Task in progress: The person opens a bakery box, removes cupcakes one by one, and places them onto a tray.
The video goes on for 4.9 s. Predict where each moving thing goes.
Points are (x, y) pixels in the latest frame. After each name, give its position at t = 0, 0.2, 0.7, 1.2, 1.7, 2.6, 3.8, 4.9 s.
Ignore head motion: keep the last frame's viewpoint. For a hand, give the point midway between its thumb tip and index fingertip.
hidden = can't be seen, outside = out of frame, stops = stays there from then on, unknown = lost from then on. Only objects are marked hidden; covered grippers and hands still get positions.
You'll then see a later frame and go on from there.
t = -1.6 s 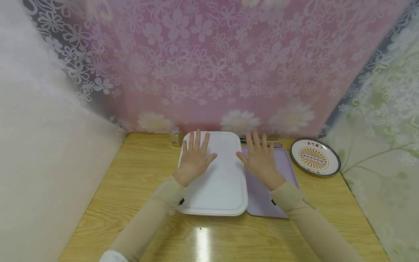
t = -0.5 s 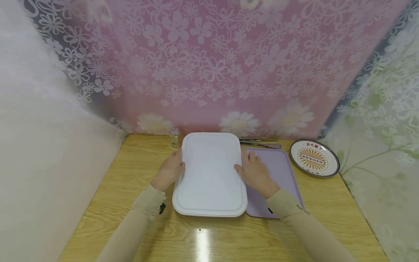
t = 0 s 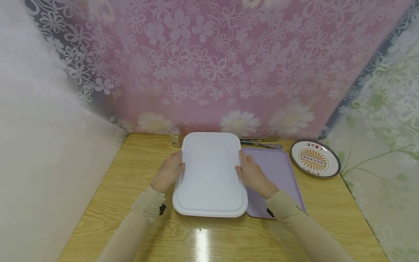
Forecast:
white plastic box lid: (210, 172) (210, 172) (209, 170) (197, 173) (182, 175) (158, 177) (135, 186) (132, 192)
left hand: (187, 158) (188, 160) (185, 157) (171, 157) (157, 166) (134, 161) (111, 172) (108, 176)
right hand: (242, 157) (243, 158) (242, 158) (232, 158) (216, 160) (193, 168) (166, 179) (157, 188)

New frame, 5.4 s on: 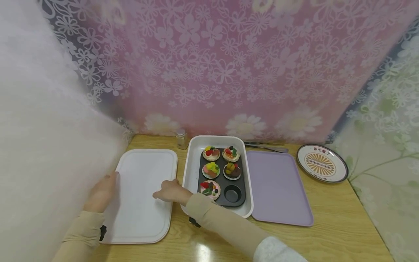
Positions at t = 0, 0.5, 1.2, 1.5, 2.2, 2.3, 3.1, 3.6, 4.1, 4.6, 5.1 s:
left hand: (119, 176) (121, 181) (123, 183) (126, 180) (190, 152) (195, 151) (195, 156) stops
right hand: (163, 193) (164, 198) (166, 191) (164, 191) (207, 158) (216, 154) (234, 149) (230, 149) (229, 152) stops

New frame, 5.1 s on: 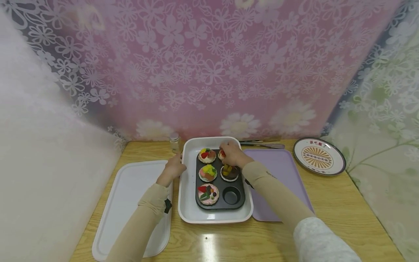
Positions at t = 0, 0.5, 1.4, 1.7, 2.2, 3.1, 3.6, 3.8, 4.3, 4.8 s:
cream cupcake with red and green fruit: (225, 154) (225, 150) (248, 139) (252, 143) (256, 149) (255, 152) stops
right hand: (225, 155) (225, 149) (249, 139) (254, 142) (258, 147) (256, 150) (255, 150) (255, 150) (257, 142) (245, 135)

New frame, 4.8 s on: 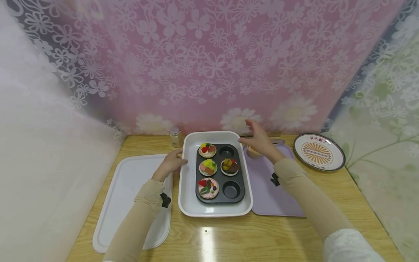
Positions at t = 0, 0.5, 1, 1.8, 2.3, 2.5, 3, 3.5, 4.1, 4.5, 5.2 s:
chocolate cupcake with yellow fruit: (230, 166) (230, 166) (230, 166) (230, 166) (229, 167) (228, 166) (229, 166) (229, 165) (233, 159) (240, 152) (262, 142)
right hand: (246, 130) (233, 140) (232, 158) (230, 166) (229, 166) (229, 167) (229, 168) (230, 166) (233, 160) (239, 153) (262, 140)

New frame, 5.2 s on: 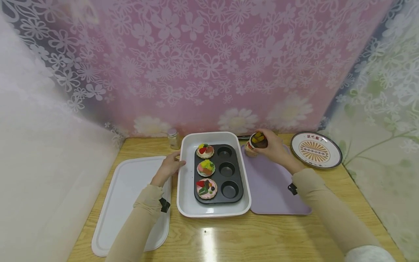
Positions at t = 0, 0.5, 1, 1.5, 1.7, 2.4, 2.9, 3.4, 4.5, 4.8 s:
chocolate cupcake with yellow fruit: (259, 141) (275, 137) (276, 142) (275, 145) stops
right hand: (259, 140) (274, 135) (278, 139) (275, 143) (275, 143) (275, 143) (263, 133) (234, 148) (210, 178) (209, 181)

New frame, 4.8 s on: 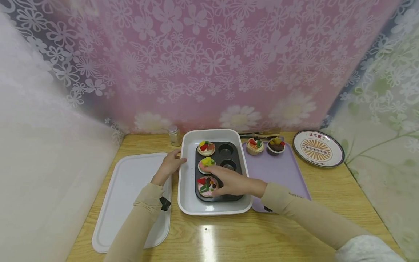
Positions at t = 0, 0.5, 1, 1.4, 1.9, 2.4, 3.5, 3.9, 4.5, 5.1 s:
pink cupcake with strawberry and leaves: (208, 186) (208, 186) (208, 187) (207, 187) (208, 186) (208, 186) (207, 183) (216, 164) (245, 143) (256, 148)
right hand: (210, 180) (207, 186) (207, 188) (207, 188) (208, 188) (206, 188) (208, 183) (216, 165) (245, 144) (257, 147)

